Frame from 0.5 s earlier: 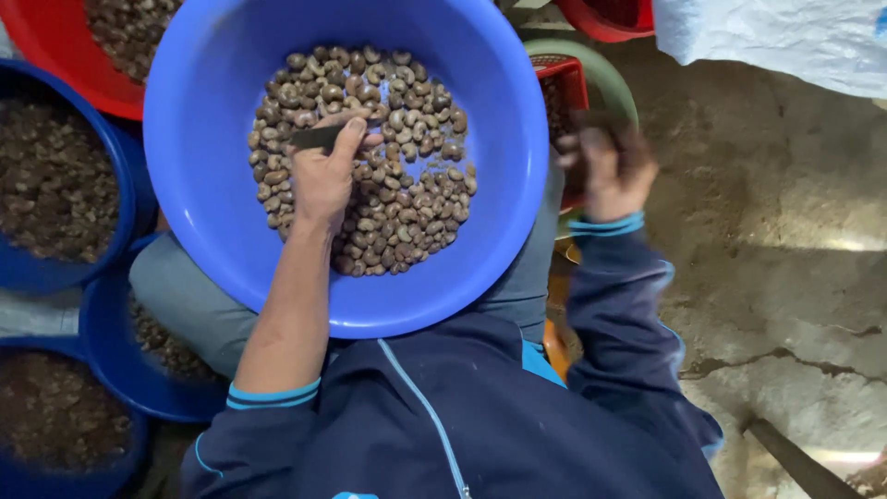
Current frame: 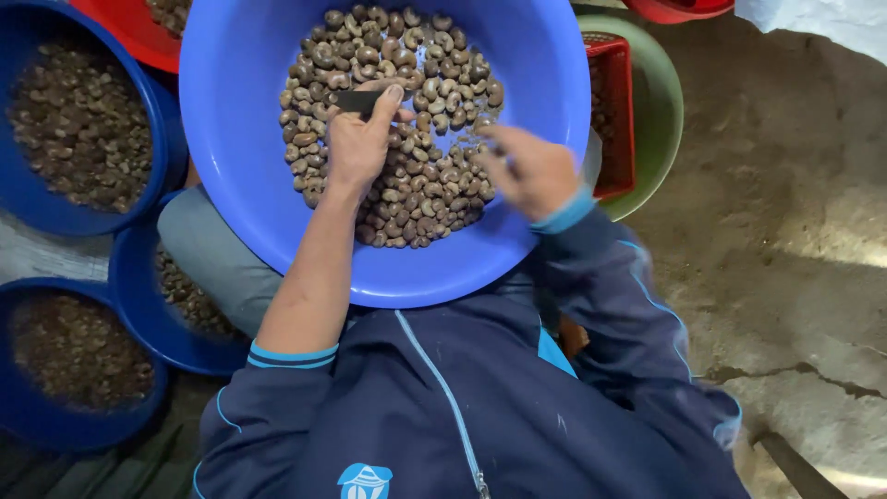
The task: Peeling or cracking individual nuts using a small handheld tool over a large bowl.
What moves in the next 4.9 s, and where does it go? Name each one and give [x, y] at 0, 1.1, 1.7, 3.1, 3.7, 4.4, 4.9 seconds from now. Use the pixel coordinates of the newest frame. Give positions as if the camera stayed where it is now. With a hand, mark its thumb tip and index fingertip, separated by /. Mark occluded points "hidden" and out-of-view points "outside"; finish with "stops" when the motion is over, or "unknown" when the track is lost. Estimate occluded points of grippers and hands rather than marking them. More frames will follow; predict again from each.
small dark knife: [360, 101] [382, 119] [376, 121] [391, 131] [415, 166] stops
large periwinkle basin of nuts: [385, 108] [385, 108] [385, 108] [385, 108] [404, 104] stops
left hand: [393, 94]/[401, 85] [420, 115]/[429, 105] [420, 117]/[430, 101] [432, 131]/[431, 148] [500, 229]/[503, 215] unknown
right hand: [493, 158]/[490, 129] [439, 128]/[442, 92] [440, 129]/[450, 93] [646, 144]/[664, 124] [518, 26]/outside unknown

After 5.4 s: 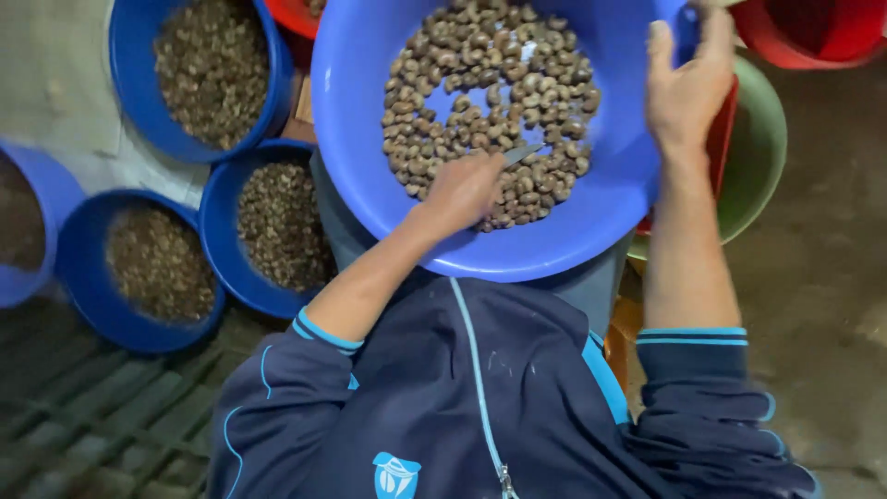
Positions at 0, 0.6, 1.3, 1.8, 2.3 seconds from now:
small dark knife: [518, 154] hidden hidden [416, 99] [409, 101]
large periwinkle basin of nuts: [502, 100] [524, 99] stops
left hand: [501, 183]/[493, 174] [481, 159]/[484, 160] [452, 145]/[447, 145] [467, 113]/[460, 127] [496, 99]/[508, 91]
right hand: [658, 30]/outside [606, 76]/[611, 60] [484, 135]/[485, 126] [519, 100]/[518, 95] [528, 103]/[522, 100]

